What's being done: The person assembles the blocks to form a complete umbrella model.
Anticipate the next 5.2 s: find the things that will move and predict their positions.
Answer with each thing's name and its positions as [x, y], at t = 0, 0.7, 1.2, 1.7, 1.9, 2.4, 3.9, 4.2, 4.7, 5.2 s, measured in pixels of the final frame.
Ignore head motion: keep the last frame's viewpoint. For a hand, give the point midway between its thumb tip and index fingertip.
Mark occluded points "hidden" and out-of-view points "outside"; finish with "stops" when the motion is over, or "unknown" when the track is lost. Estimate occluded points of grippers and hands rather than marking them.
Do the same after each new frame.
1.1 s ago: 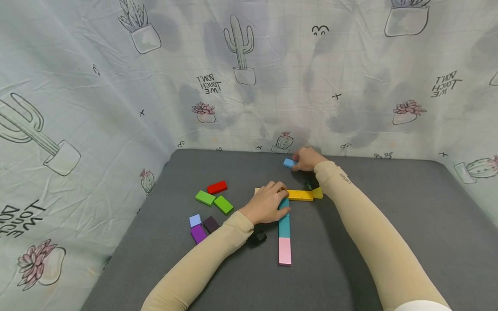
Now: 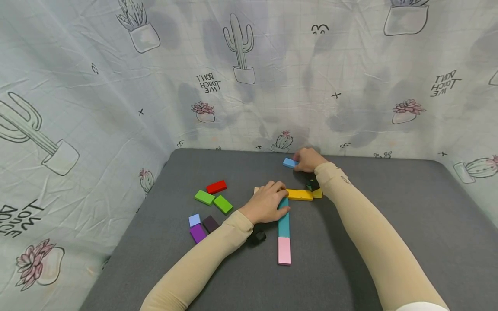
green rectangular block: [223, 205] [223, 205] [223, 205] [223, 205] [223, 205] [223, 205] [229, 202] [238, 193] [245, 186] [251, 185]
left hand: [288, 203] [287, 203] [287, 203] [286, 202] [286, 202] [271, 194] [227, 205] [236, 196] [244, 188] [249, 187]
right hand: [293, 165] [291, 163] [290, 184] [282, 197] [282, 197] [278, 202] [275, 210] stops

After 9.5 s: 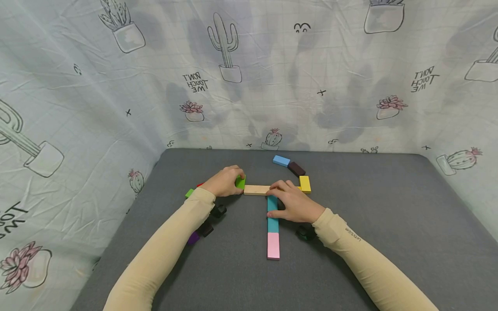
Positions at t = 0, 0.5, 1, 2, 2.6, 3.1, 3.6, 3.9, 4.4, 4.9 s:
green rectangular block: [189, 193] [189, 193] [189, 193] [189, 193] [196, 197] [196, 197] [197, 198] [200, 201] [202, 202] [220, 179]
left hand: [242, 186] [242, 186] [242, 186] [203, 197] [193, 196] [196, 200] [194, 202] [195, 203] [197, 204] [216, 182]

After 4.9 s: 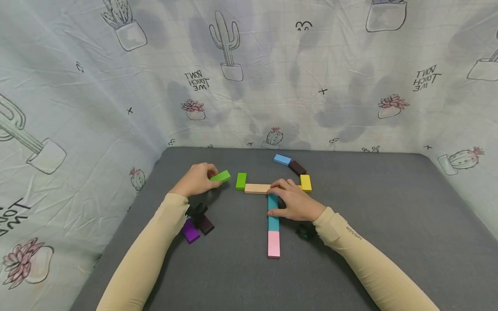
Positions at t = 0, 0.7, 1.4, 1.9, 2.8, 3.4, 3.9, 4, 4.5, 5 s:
green rectangular block: [221, 177] [250, 159] [251, 163] stops
left hand: [217, 181] [246, 162] [248, 166] [247, 168] [246, 169] [246, 165] [221, 169] [216, 172] [203, 184] [202, 186]

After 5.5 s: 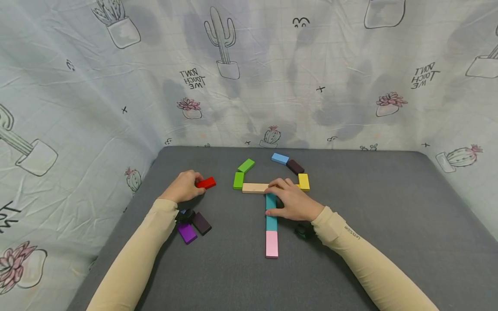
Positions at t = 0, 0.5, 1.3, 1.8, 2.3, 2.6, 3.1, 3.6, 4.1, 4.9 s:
red rectangular block: [206, 183] [226, 167] [259, 152] [263, 155] stops
left hand: [201, 187] [222, 170] [253, 156] [258, 157] [259, 159] [257, 160] stops

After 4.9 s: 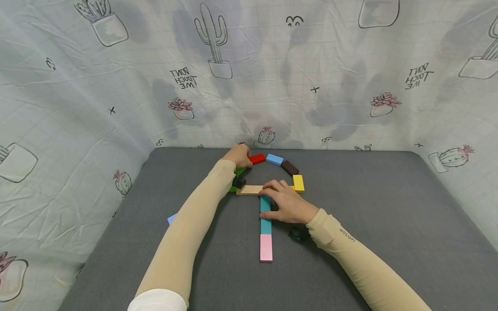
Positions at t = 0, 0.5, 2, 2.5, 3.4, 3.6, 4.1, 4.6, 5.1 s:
dark brown rectangular block: hidden hidden [195, 231] [192, 228] [209, 239] [218, 248] [231, 263] stops
left hand: [249, 162] [250, 161] [194, 215] [192, 232] [209, 243] [217, 251] [231, 268] [235, 256] [234, 263]

